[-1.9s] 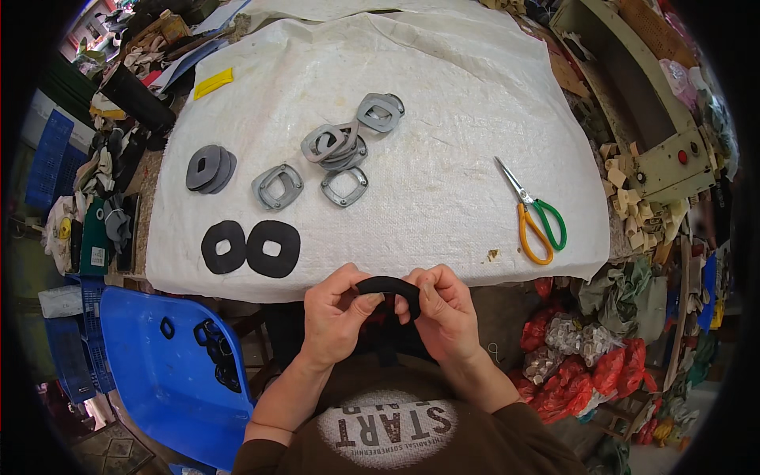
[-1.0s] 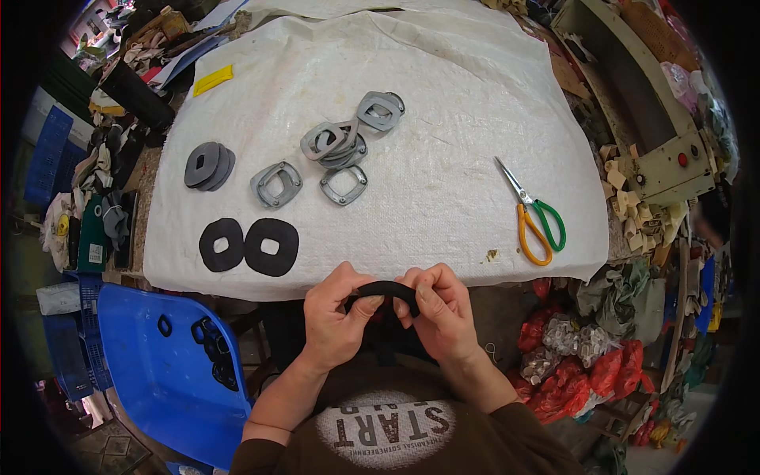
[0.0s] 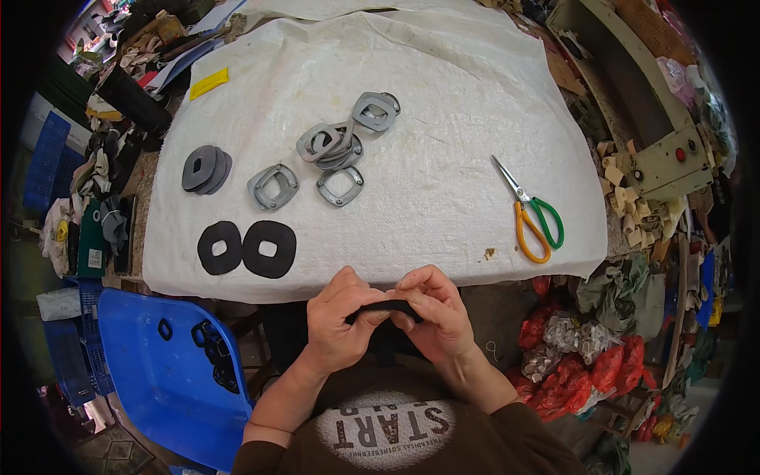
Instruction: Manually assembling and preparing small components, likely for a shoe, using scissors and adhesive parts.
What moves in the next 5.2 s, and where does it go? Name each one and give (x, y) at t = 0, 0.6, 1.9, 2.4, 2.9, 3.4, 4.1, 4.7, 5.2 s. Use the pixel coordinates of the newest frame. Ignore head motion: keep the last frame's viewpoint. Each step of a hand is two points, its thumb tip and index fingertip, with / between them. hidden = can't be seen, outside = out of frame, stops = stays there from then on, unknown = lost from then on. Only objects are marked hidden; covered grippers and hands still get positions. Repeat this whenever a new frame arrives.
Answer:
black fabric-wrapped buckle: (386, 308) (392, 285) (396, 309) (392, 302) (394, 305) (389, 305) (394, 307) (399, 312) (396, 301)
left hand: (396, 310)/(383, 297) (385, 285)/(378, 270) (390, 309)/(388, 299) (392, 305)/(386, 297) (390, 305)/(386, 299) (392, 309)/(385, 302) (393, 310)/(388, 301) (396, 315)/(393, 306) (390, 300)/(384, 290)
right hand: (418, 296)/(405, 282) (427, 298)/(423, 247) (423, 306)/(411, 301) (425, 289)/(414, 297) (420, 286)/(399, 276) (423, 300)/(417, 303) (428, 292)/(419, 298) (419, 293)/(419, 297) (432, 307)/(415, 295)

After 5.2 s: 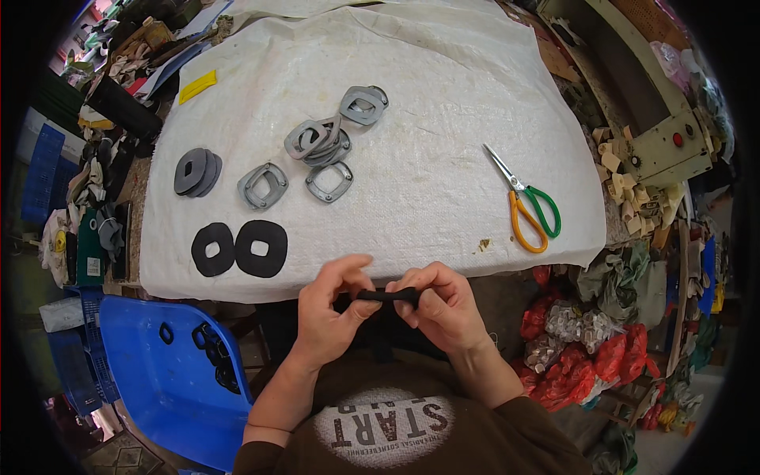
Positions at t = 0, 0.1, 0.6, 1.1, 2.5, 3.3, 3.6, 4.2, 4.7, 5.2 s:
black fabric-wrapped buckle: (387, 296) (384, 296) (379, 305) (386, 318) (398, 287) stops
left hand: (382, 295)/(376, 285) (379, 293)/(375, 286) (377, 302)/(375, 295) (374, 307)/(378, 302) (398, 294)/(397, 282) (375, 285)/(372, 282) (383, 289)/(381, 276) (384, 289)/(385, 283) (369, 293)/(377, 289) (348, 276)/(369, 272)
right hand: (424, 301)/(407, 289) (427, 305)/(409, 293) (412, 299)/(410, 302) (405, 301)/(393, 272) (438, 282)/(418, 282) (426, 258)/(406, 262) (421, 271)/(408, 275) (410, 281)/(404, 273) (422, 269)/(396, 261) (419, 279)/(409, 253)

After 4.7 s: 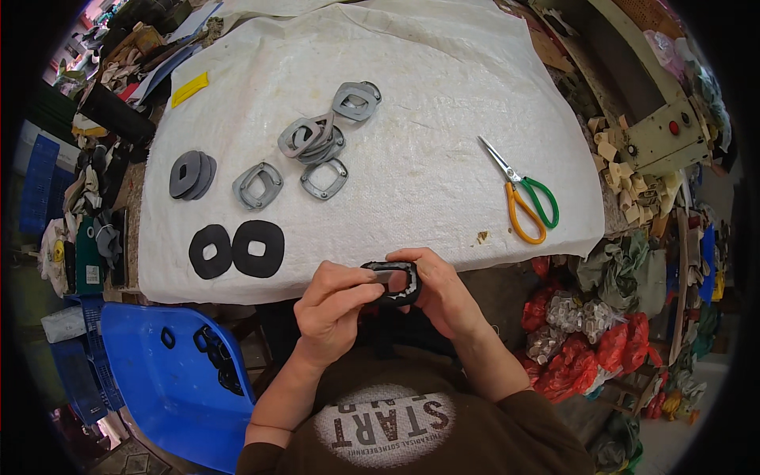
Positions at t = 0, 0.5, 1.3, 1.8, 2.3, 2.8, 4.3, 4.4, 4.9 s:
black fabric-wrapped buckle: (391, 283) (395, 279) (389, 299) (388, 301) (383, 286) (384, 289) (366, 269) (373, 273) (282, 286)
left hand: (367, 290)/(374, 286) (345, 274)/(366, 270) (376, 281)/(380, 296) (378, 278)/(376, 303) (362, 272)/(373, 298) (367, 271)/(377, 298) (336, 251)/(351, 273) (350, 256)/(363, 277) (267, 285)/(275, 287)
right hand: (419, 265)/(393, 257) (416, 274)/(405, 248) (399, 276)/(393, 289) (399, 278)/(393, 289) (408, 267)/(396, 278) (406, 272)/(392, 280) (402, 286)/(386, 267) (394, 284)/(392, 262) (363, 274)/(357, 254)

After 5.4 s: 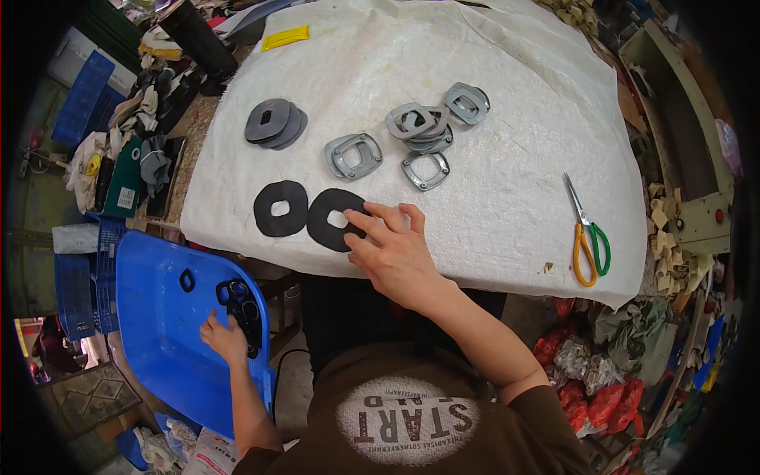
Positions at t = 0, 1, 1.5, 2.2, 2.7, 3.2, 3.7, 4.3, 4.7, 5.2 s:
black fabric cutout with hole: (337, 220) (429, 230) (435, 229) (442, 233) stops
silver metal buckle frame: (425, 167) (424, 168) (507, 180) (495, 226) (446, 231) stops
left hand: (227, 315)/(218, 312) (417, 279)/(431, 246) (426, 281)/(437, 248) (405, 270)/(416, 251) (402, 267)/(411, 252) (402, 266)/(411, 251) (401, 266)/(411, 251) (401, 267)/(412, 252) (402, 268)/(414, 255) (404, 274)/(421, 261)
right hand: (363, 256)/(357, 242) (435, 189)/(435, 178) (518, 190)/(522, 191) (488, 256)/(507, 224) (450, 263)/(458, 227) stops

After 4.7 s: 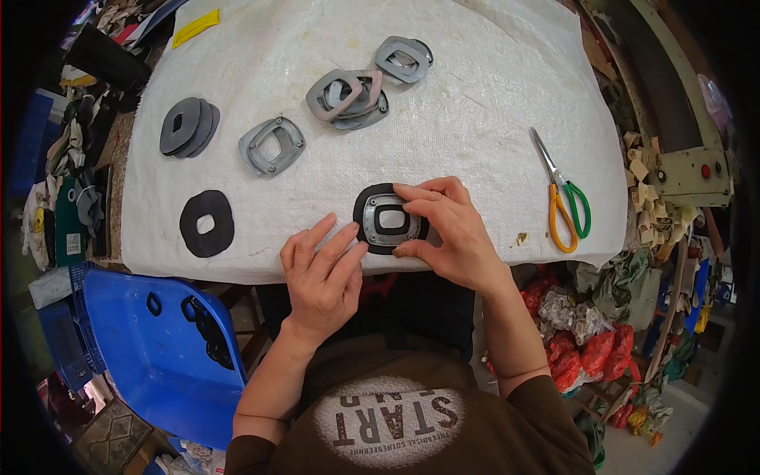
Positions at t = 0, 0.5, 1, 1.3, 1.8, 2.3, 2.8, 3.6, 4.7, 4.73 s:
black fabric cutout with hole: (389, 218) (389, 218) (389, 218) (389, 218) (389, 218) (406, 237) (399, 282) (407, 299) stops
silver metal buckle frame: (392, 220) (391, 219) (393, 219) (393, 219) (392, 220) (407, 236) (399, 284) (405, 302) stops
left hand: (351, 263)/(361, 248) (354, 269)/(371, 253) (354, 270)/(371, 253) (354, 270)/(371, 253) (357, 253)/(372, 230) (349, 262)/(357, 234) (379, 279)/(393, 275) (387, 295)/(391, 291) (390, 299)/(394, 290) (391, 300)/(394, 291)
right hand: (406, 252)/(410, 209) (406, 250)/(410, 209) (406, 250)/(408, 207) (406, 249)/(410, 209) (408, 253)/(411, 211) (415, 276)/(433, 236) (446, 293)/(451, 249) (442, 297)/(432, 251) (444, 301)/(436, 254) (434, 307)/(434, 255)

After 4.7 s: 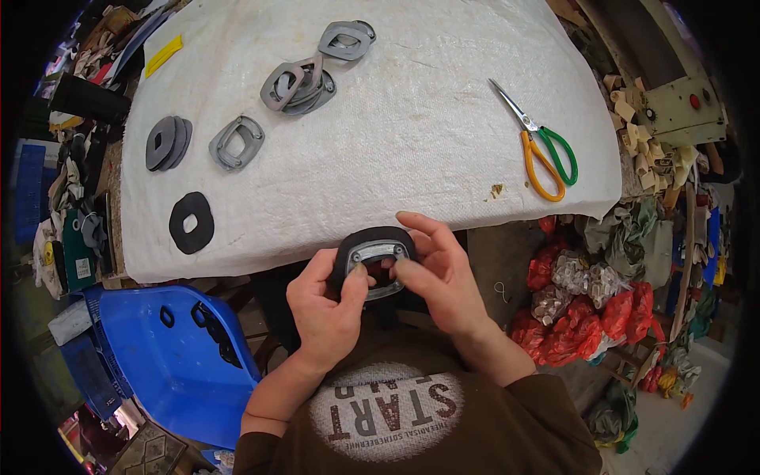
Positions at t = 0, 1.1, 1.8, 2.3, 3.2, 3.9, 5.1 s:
black fabric cutout with hole: (374, 265) (375, 261) (386, 264) (391, 265) (406, 269) (406, 262) (412, 265)
silver metal buckle frame: (376, 268) (377, 264) (388, 268) (393, 269) (408, 271) stops
left hand: (358, 267)/(361, 258) (358, 263)/(358, 260) (370, 268)/(368, 264) (375, 271)/(372, 265) (385, 269)/(390, 263) (383, 269)/(387, 257) (389, 272)/(390, 266)
right hand: (400, 268)/(398, 218) (411, 257)/(414, 217) (400, 262)/(411, 224) (414, 257)/(413, 220) (407, 262)/(423, 235) (419, 255)/(435, 226) (407, 256)/(427, 225)

